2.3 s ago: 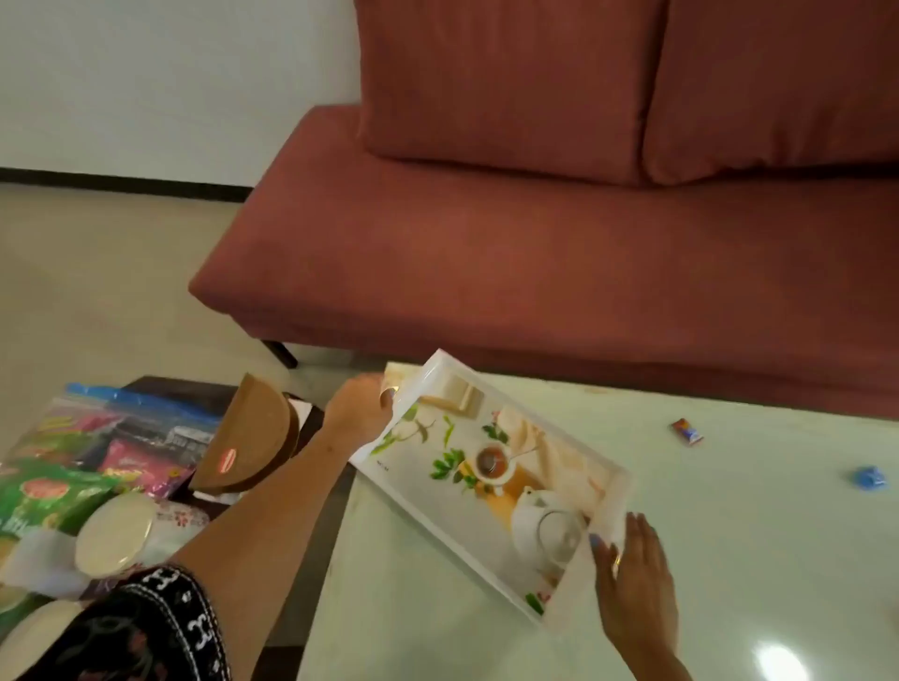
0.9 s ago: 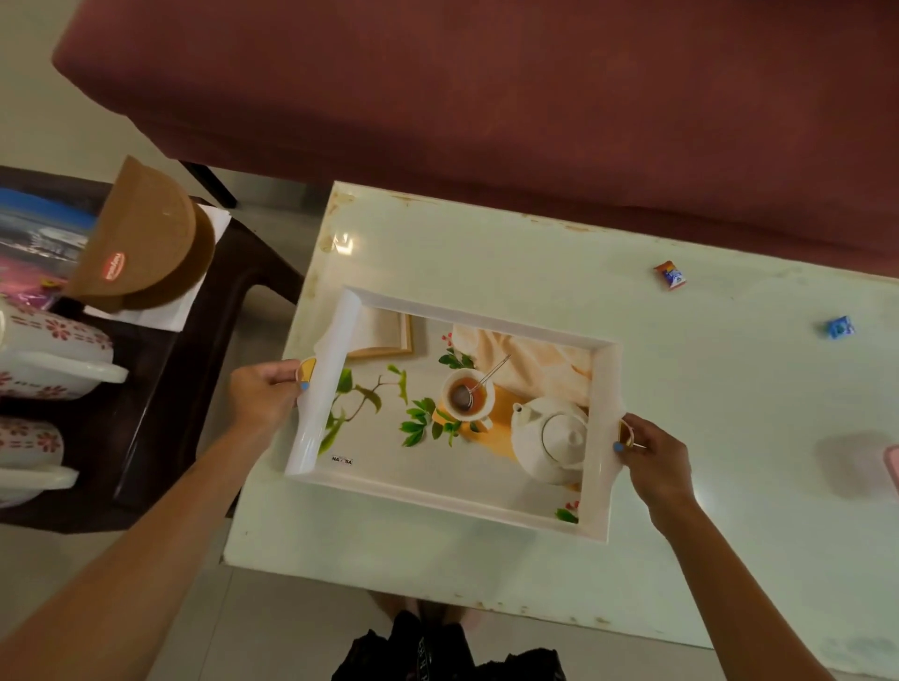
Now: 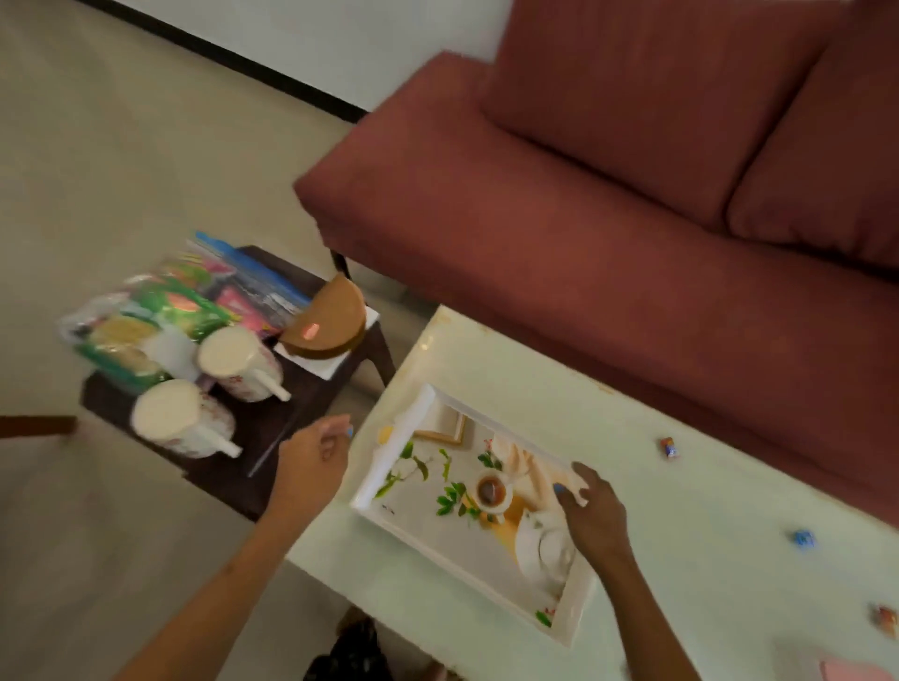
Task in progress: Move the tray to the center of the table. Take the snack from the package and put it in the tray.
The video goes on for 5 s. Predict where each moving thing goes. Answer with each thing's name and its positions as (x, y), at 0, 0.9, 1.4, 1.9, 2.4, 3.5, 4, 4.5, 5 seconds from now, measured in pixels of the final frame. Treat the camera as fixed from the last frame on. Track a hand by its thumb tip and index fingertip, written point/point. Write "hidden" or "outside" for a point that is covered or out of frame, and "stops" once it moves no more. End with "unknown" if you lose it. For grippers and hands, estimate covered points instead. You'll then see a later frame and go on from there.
clear zip bag with blue seal: (180, 312) (159, 303) (150, 279) (164, 175) (441, 450) (478, 496) (497, 518) (548, 615) (543, 526)
pink snack packet: (190, 271) (191, 272) (187, 244) (195, 105) (451, 304) (486, 430) (486, 470) (509, 508) (794, 475)
black and orange snack packet: hidden (107, 315) (95, 284) hidden hidden hidden (520, 504) (515, 634) (527, 515)
pink snack packet: (243, 309) (263, 319) (256, 303) (265, 244) hidden hidden (448, 530) (449, 623) (483, 553)
green Soya Sticks packet: (148, 330) (206, 358) (191, 339) (194, 250) hidden hidden hidden hidden hidden
left hand: (336, 436)/(339, 420) (109, 341)/(93, 376) (107, 314)/(111, 323) (122, 251)/(122, 259) (402, 331)/(395, 343) (465, 424)/(446, 409) (444, 465)/(450, 419) (491, 528)/(508, 480) (465, 478)/(475, 437)
right hand: (552, 481)/(566, 460) (247, 274)/(266, 263) (241, 248)/(244, 251) (210, 92)/(197, 90) (403, 366)/(400, 385) (531, 453)/(548, 453) (595, 509)/(615, 482) (496, 523)/(529, 526) (840, 509)/(833, 498)

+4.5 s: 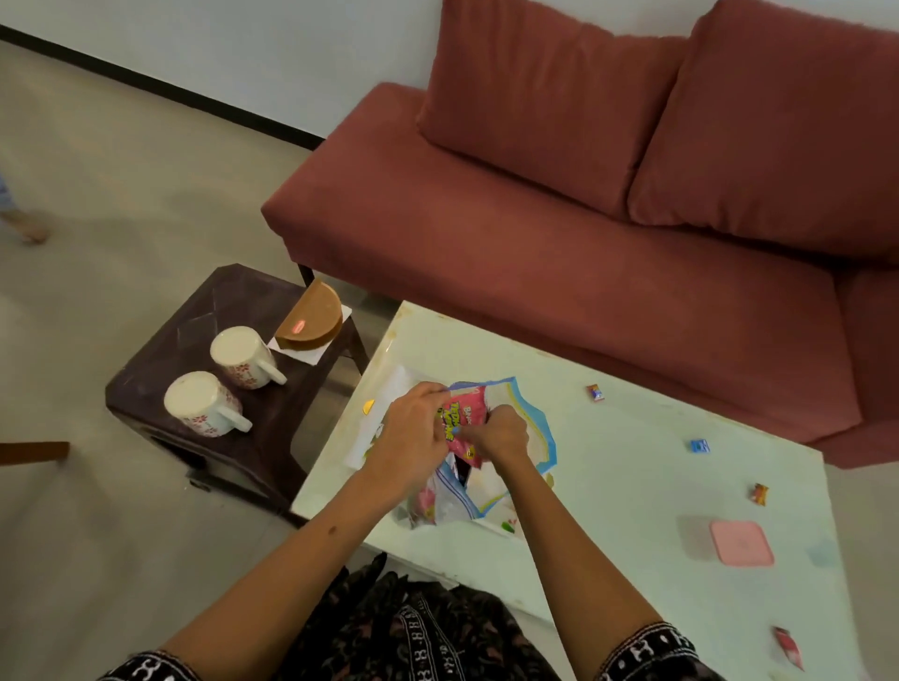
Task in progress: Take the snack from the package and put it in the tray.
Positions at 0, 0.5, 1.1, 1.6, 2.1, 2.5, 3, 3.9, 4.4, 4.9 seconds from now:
clear zip bag with blue seal: (480, 452) (477, 418) (498, 410) (536, 426) (553, 468) (524, 472) (480, 422) (485, 447) (513, 467) (495, 473)
pink snack packet: (462, 421) (623, 356) (550, 434) stops
black and orange snack packet: (464, 469) (469, 415) (482, 397) (513, 416) (510, 451) (493, 445) (628, 387) (540, 499) (543, 477) (543, 477)
pink snack packet: (428, 501) (453, 455) (471, 436) (507, 450) (513, 478) (489, 490) (464, 458) (458, 477) (476, 467) (450, 472)
left hand: (444, 414)/(453, 388) (427, 397)/(432, 372) (443, 407)/(452, 382) (482, 423)/(495, 395) (497, 439)/(509, 410) (470, 452)/(480, 418) (425, 423)/(433, 393) (427, 439)/(438, 411) (451, 440)/(467, 413) (439, 448)/(449, 420)
right hand: (453, 430)/(477, 433) (646, 374)/(643, 369) (551, 451)/(549, 452) (615, 402)/(613, 395) (503, 452)/(515, 465) (516, 449)/(514, 451) (694, 393)/(716, 369) (574, 491)/(573, 479) (453, 482)/(475, 502) (455, 456)/(457, 455)

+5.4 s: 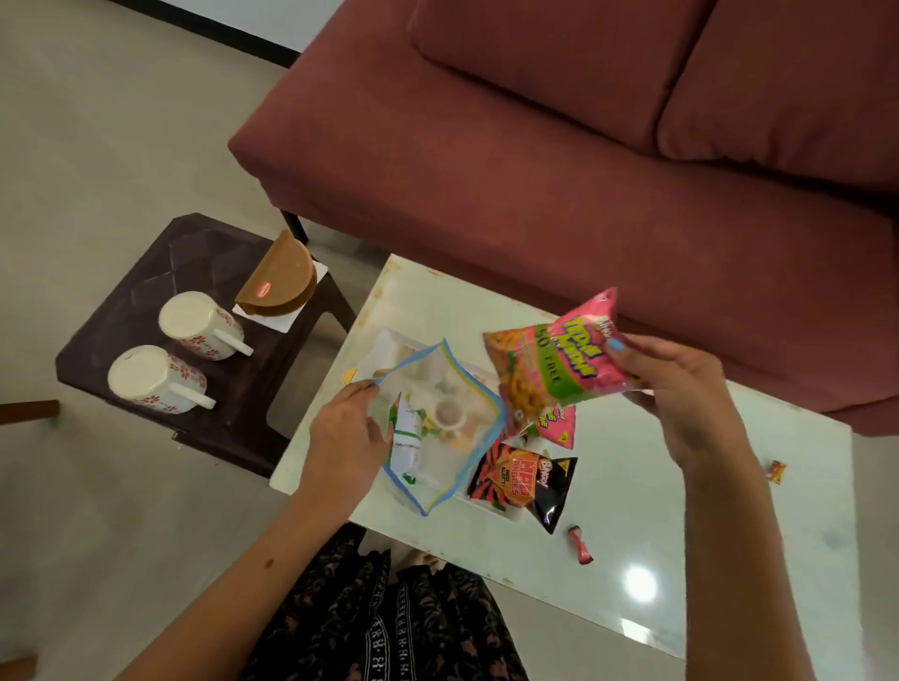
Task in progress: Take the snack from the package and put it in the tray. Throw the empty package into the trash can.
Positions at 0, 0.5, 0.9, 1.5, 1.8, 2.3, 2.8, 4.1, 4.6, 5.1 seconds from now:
clear zip bag with blue seal: (438, 427) (423, 412) (439, 420) (453, 496) (428, 501) (388, 456) (378, 458) (464, 522) (488, 597) outside
pink snack packet: (559, 359) (510, 399) stops
green Soya Sticks packet: (407, 438) (370, 414) (396, 418) (421, 424) (415, 450) (555, 385) (483, 463) (494, 468) stops
left hand: (362, 419)/(372, 385) (350, 410)/(359, 376) (368, 418)/(378, 383) (391, 449)/(407, 412) (369, 470)/(383, 426) (320, 443)/(330, 404) (309, 450)/(320, 410) (404, 471)/(413, 485) (471, 512)/(458, 451) (768, 652)/outside
right hand: (607, 344)/(603, 340) (537, 409)/(522, 400) (547, 386)/(544, 381) (405, 444)/(416, 449) (415, 435)/(429, 440) (557, 395)/(570, 399) (498, 476)/(501, 467) (477, 464)/(459, 467) (500, 588)/(476, 581) outside

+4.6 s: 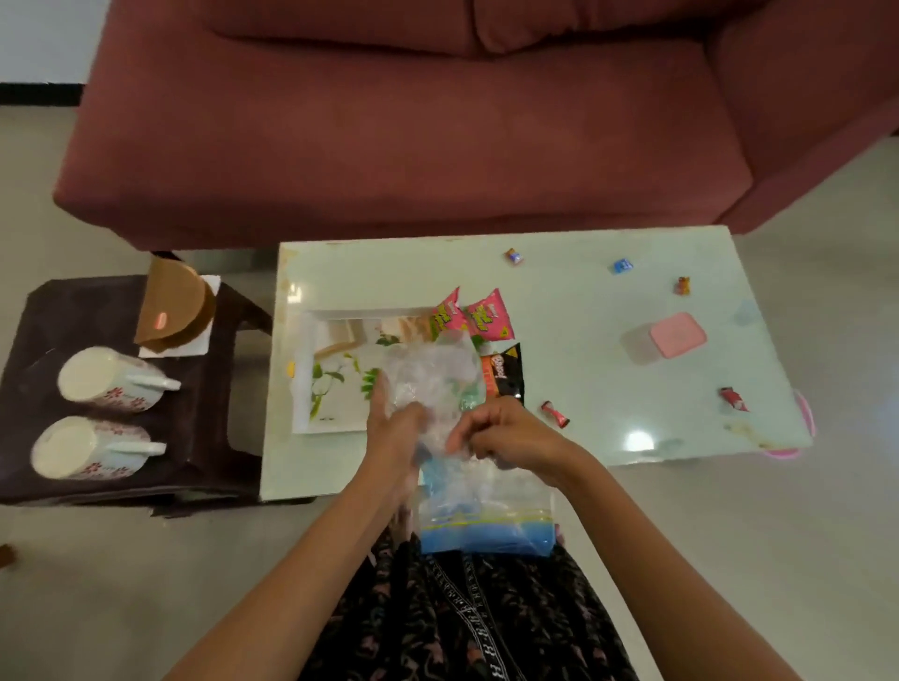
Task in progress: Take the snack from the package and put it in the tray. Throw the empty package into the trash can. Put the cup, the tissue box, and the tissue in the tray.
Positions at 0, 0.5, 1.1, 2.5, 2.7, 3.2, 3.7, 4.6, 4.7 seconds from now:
clear zip bag with blue seal: (464, 452) (732, 431) outside (813, 392) (810, 403) (810, 403) (810, 403) hidden hidden
left hand: (431, 406)/(401, 365) (691, 393)/(713, 410) outside (847, 375)/(841, 360) (841, 370)/(840, 360) (843, 316)/(802, 308) (751, 367)/(705, 357) (391, 514)/(347, 510) (362, 501)/(313, 506)
right hand: (479, 451)/(452, 449) (707, 439)/(678, 443) outside (801, 413)/(793, 396) (807, 413)/(791, 399) (886, 311)/(865, 309) (810, 311)/(782, 307) (440, 412)/(421, 393) (402, 405)/(385, 388)

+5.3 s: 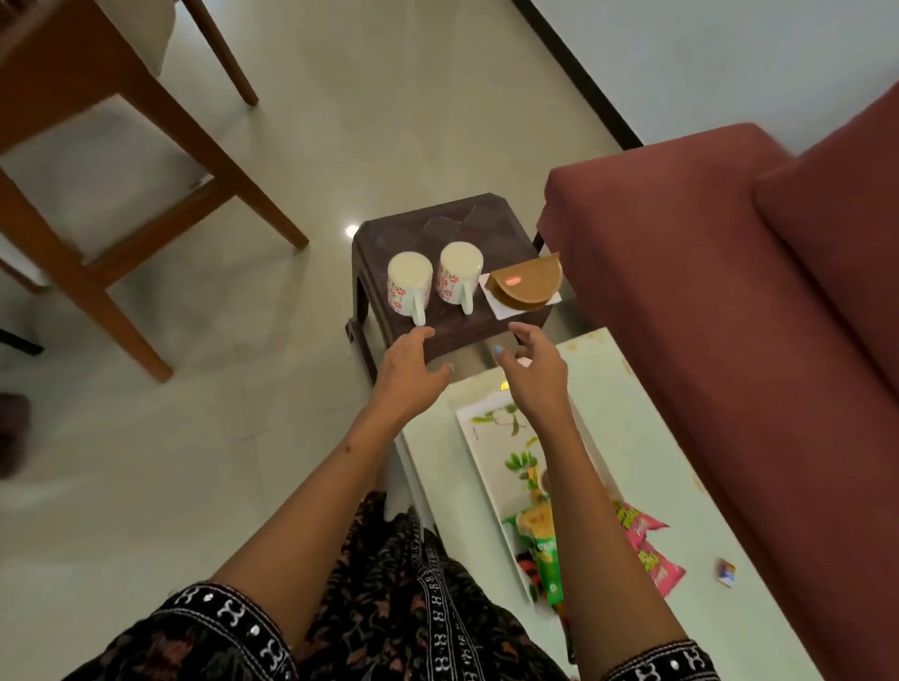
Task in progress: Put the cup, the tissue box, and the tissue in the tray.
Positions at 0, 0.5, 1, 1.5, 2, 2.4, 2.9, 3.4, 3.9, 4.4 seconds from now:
white floral mug: (409, 284) (415, 279) (418, 290) (442, 311) (507, 415) (525, 462) (526, 471) (528, 462) stops
white floral mug: (459, 272) (457, 268) (454, 274) (482, 290) (553, 405) (562, 449) (562, 455) (574, 449) stops
left hand: (451, 359)/(431, 323) (413, 291)/(419, 245) (412, 292)/(425, 254) (442, 319)/(449, 277) (517, 449)/(519, 390) (530, 483)/(542, 436) (526, 480)/(543, 439) (526, 470)/(522, 416) (499, 356)/(493, 326) (476, 283)/(480, 265)
right hand: (498, 341)/(507, 318) (452, 277)/(459, 246) (442, 277)/(449, 243) (473, 299)/(482, 253) (555, 430)/(555, 375) (564, 470)/(565, 421) (558, 471)/(566, 427) (571, 467)/(590, 420) (520, 349)/(531, 336) (523, 282)/(530, 290)

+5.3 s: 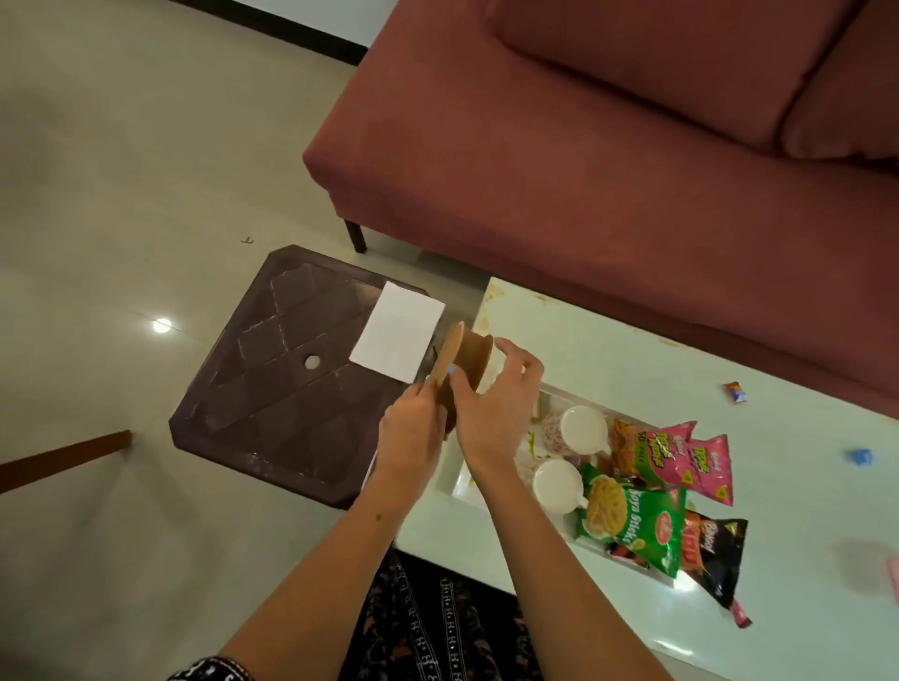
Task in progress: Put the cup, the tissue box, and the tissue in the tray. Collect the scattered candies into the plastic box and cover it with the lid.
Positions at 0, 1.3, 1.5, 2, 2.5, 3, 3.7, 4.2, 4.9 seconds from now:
brown semicircular tissue holder: (461, 368) (498, 436) (488, 453) (506, 434) stops
white folded tissue: (398, 331) (398, 331) (398, 331) (407, 332) (468, 385) (519, 437) stops
left hand: (441, 396)/(438, 382) (451, 438)/(455, 426) (390, 386)/(389, 378) (376, 349)/(350, 336) (441, 414)/(437, 410) (499, 472)/(506, 462) (488, 492)/(494, 490) (472, 458)/(468, 460) (473, 431)/(463, 422)
right hand: (458, 361)/(493, 342) (502, 443)/(520, 426) (477, 402)/(507, 380) (401, 350)/(407, 361) (466, 417)/(472, 421) (521, 483)/(520, 469) (576, 489)/(571, 489) (774, 564)/(753, 552) (698, 515)/(689, 513)

